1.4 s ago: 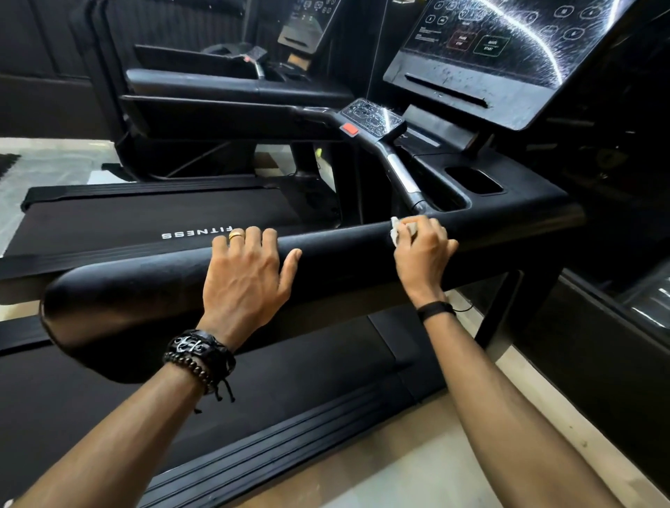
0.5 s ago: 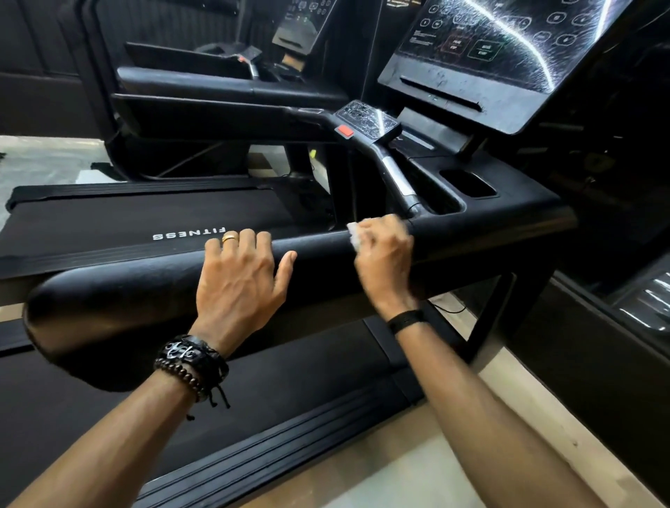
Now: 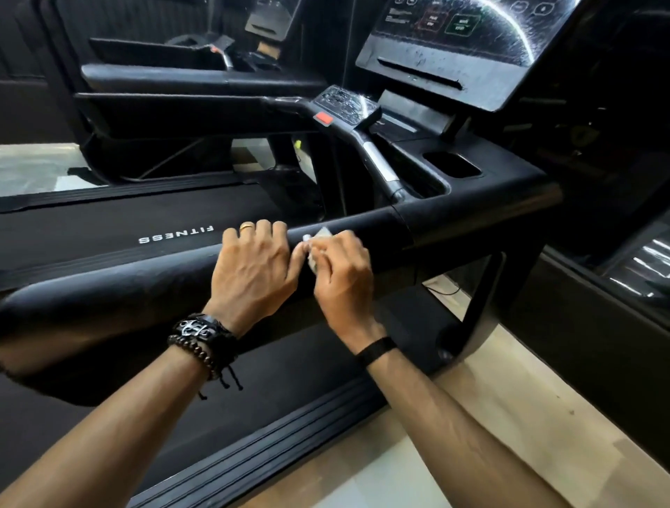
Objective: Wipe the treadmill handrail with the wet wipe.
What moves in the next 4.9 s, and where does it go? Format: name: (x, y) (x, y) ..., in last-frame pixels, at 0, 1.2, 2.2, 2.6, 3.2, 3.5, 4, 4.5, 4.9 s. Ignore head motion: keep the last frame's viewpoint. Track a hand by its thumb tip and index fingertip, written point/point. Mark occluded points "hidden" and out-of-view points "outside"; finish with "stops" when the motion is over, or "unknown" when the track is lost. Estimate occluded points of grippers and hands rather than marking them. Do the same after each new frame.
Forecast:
crumpled white wet wipe: (316, 246) (394, 274) (387, 298) (386, 284) (413, 246) (411, 233) (381, 220) (383, 214) (360, 224)
right hand: (319, 246)/(316, 249) (398, 273)/(399, 265) (394, 301)/(392, 288) (393, 281)/(394, 273) (416, 249)/(413, 242) (407, 235)/(401, 230) (387, 215)/(383, 214) (384, 217)/(381, 215) (373, 220)/(369, 219)

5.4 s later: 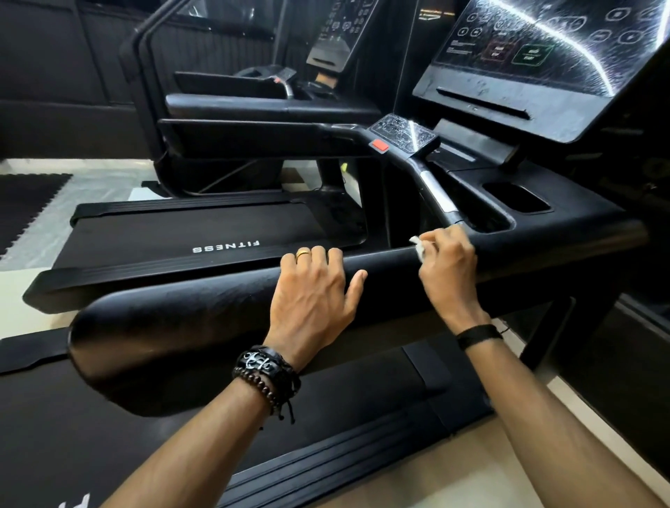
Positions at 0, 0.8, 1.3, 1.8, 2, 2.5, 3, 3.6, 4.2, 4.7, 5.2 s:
crumpled white wet wipe: (420, 248) (430, 255) (437, 256) (486, 240) (465, 243) (486, 237) (460, 250) (455, 246) (516, 252) (497, 273) (488, 304)
left hand: (362, 267)/(329, 273) (357, 269)/(324, 273) (391, 245)/(360, 257) (446, 253)/(407, 245) (453, 250)/(412, 250) (452, 251)/(411, 255) (456, 265)/(415, 248) (463, 282)/(427, 230) (478, 266)/(437, 230) stops
right hand: (428, 241)/(423, 242) (435, 251)/(428, 249) (446, 256)/(439, 249) (496, 235)/(484, 235) (473, 238)/(462, 239) (489, 236)/(481, 233) (469, 248)/(461, 243) (463, 242)/(454, 241) (524, 248)/(517, 243) (495, 277)/(493, 271) (494, 301)/(492, 300)

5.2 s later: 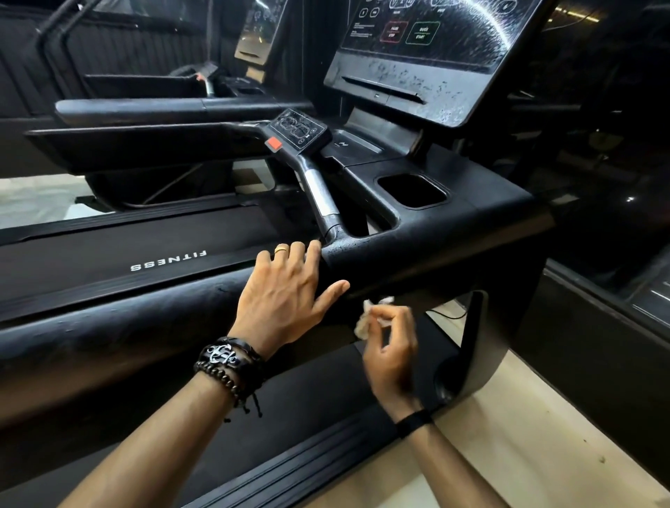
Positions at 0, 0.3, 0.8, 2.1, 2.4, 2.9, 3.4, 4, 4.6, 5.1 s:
crumpled white wet wipe: (368, 317) (392, 312) (373, 323) (415, 269) (401, 257) (323, 255) (353, 237) (400, 230) (414, 235) (413, 253)
left hand: (342, 279)/(305, 245) (340, 278)/(303, 245) (340, 279)/(308, 241) (342, 278)/(305, 242) (344, 278)/(306, 243) (347, 286)/(301, 246) (349, 289)/(298, 245) (387, 281)/(354, 227) (388, 256)/(362, 241) (384, 244)/(364, 251)
right hand: (374, 314)/(372, 313) (392, 314)/(389, 309) (380, 316)/(380, 315) (408, 273)/(406, 266) (403, 253)/(399, 249) (335, 238)/(331, 243) (356, 225)/(355, 224) (403, 221)/(397, 227) (421, 232)/(414, 232) (415, 256)/(410, 253)

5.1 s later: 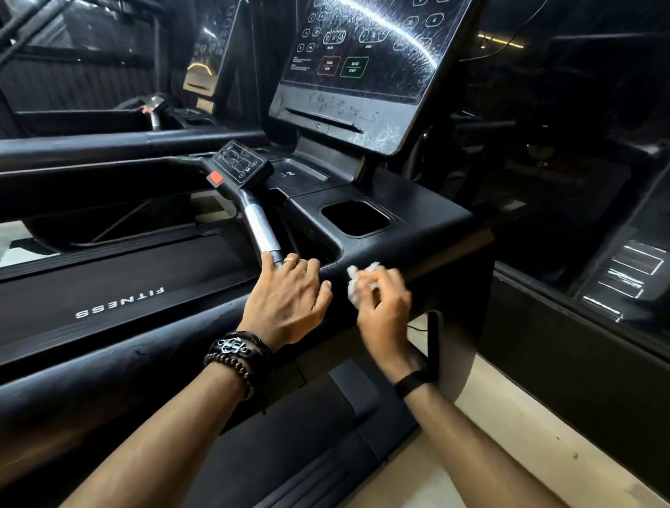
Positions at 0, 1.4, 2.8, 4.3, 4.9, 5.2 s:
crumpled white wet wipe: (360, 283) (416, 303) (405, 262) (377, 244) (366, 238) (421, 240)
left hand: (326, 278)/(309, 286) (368, 304)/(326, 259) (366, 288)/(322, 264) (373, 269)/(325, 283) (383, 246)/(333, 266) (408, 255)/(363, 226)
right hand: (362, 285)/(357, 283) (418, 308)/(417, 303) (400, 262)/(401, 252) (382, 234)/(380, 239) (371, 236)/(369, 241) (422, 240)/(417, 240)

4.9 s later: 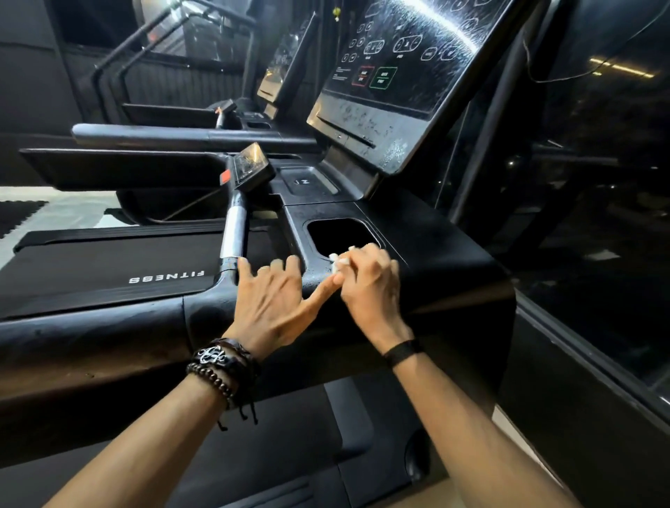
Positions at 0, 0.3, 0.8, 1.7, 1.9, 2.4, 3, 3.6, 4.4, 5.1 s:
crumpled white wet wipe: (339, 263) (407, 277) (385, 299) (426, 328) (468, 310) (476, 312) (477, 309) (460, 305) (487, 265) (436, 262)
left hand: (338, 276)/(292, 287) (372, 292)/(342, 249) (378, 298)/(344, 250) (403, 292)/(342, 275) (416, 283)/(350, 279) (422, 274)/(367, 273) stops
right hand: (343, 261)/(343, 266) (407, 277)/(403, 275) (387, 301)/(380, 302) (443, 320)/(446, 313) (462, 312)/(468, 306) (479, 311)/(481, 304) (485, 309)/(483, 304) (471, 306)/(469, 301) (496, 264)/(488, 261) (447, 253)/(442, 252)

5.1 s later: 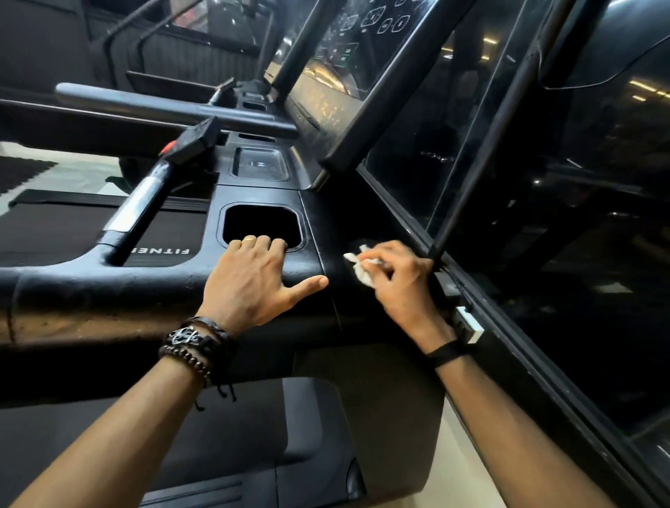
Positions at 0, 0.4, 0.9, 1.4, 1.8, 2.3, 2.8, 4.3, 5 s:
crumpled white wet wipe: (364, 268) (355, 262) (350, 243) (332, 238) (377, 247) (400, 242) (387, 232) (316, 192) (315, 230)
right hand: (377, 260)/(372, 257) (362, 255)/(355, 254) (351, 238)/(347, 237) (328, 237)/(323, 239) (380, 245)/(376, 247) (403, 244)/(398, 246) (393, 232)/(386, 232) (301, 207)/(309, 219) (312, 249)/(306, 245)

